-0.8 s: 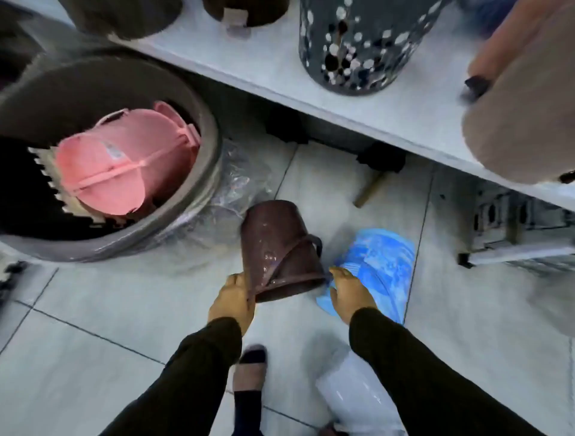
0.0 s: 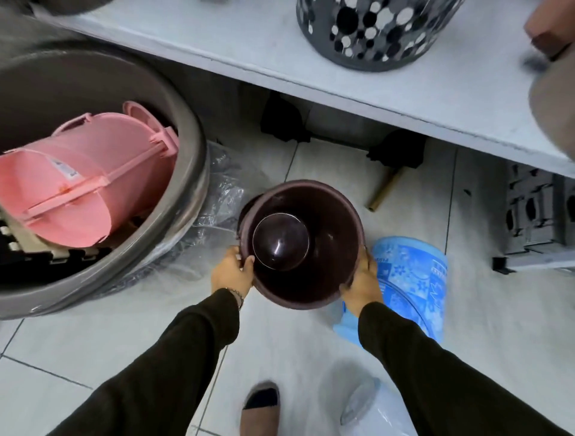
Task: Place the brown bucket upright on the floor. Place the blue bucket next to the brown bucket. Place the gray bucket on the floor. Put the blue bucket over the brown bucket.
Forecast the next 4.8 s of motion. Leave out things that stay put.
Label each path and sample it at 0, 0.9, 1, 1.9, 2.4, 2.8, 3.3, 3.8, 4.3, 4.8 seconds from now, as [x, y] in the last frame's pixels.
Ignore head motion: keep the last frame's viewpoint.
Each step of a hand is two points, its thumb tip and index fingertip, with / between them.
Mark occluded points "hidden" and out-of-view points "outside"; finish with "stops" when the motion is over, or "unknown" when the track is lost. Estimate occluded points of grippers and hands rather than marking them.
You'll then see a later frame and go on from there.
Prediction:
brown bucket: [301, 245] [287, 225] stops
blue bucket: [402, 286] [398, 302] [399, 302] [504, 289] [513, 290] [513, 290] [513, 290] [513, 290] [517, 285] [529, 335]
light gray bucket: [377, 412] [377, 412] [377, 412] [377, 412] [377, 412] [376, 420] [403, 378] [385, 396] stops
left hand: [251, 259]/[245, 256] [339, 352]/[336, 325] [359, 360]/[352, 328] [479, 306]/[458, 284] [464, 409]/[458, 376] outside [380, 434]/[391, 425] outside/[414, 402] [513, 321]/[483, 300] [468, 316]/[445, 287]
right hand: [344, 285]/[360, 247] [422, 371]/[443, 324] [419, 385]/[438, 335] [553, 347]/[547, 345] outside/[537, 428] outside outside outside/[468, 420] [553, 344]/[554, 334] outside

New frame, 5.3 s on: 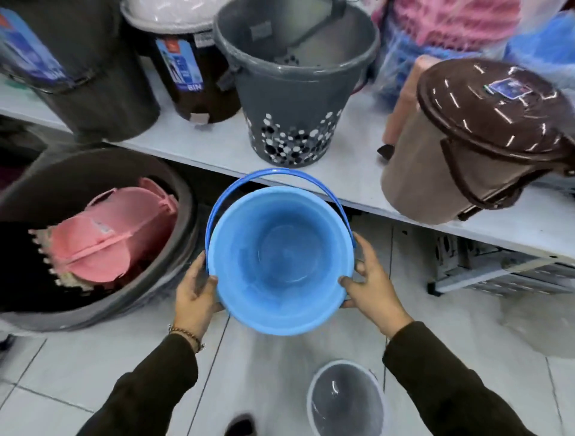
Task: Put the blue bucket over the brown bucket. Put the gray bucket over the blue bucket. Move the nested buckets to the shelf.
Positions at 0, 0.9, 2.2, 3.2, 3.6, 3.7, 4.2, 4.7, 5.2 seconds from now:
brown bucket: [257, 261] [257, 261] [257, 261] hidden hidden hidden [262, 292] [281, 288] [337, 53]
blue bucket: [280, 259] [264, 288] [251, 276] [251, 276] [246, 281] [246, 282] [260, 295] [276, 288] [318, 40]
light gray bucket: [346, 401] [346, 401] [364, 328] [244, 278] [249, 284] [250, 285] [261, 297] [277, 286] [312, 105]
left hand: [213, 274]/[202, 252] [224, 293]/[217, 278] [336, 371]/[323, 345] [210, 310]/[199, 297] [218, 308]/[199, 303] [215, 308]/[206, 306] [217, 320]/[213, 309] [189, 328]/[187, 319] unknown
right hand: [338, 277]/[348, 232] [296, 300]/[306, 285] [407, 376]/[435, 354] [269, 291]/[286, 260] [267, 283]/[290, 282] [266, 279]/[280, 283] [285, 307]/[294, 302] [321, 333]/[339, 317] unknown

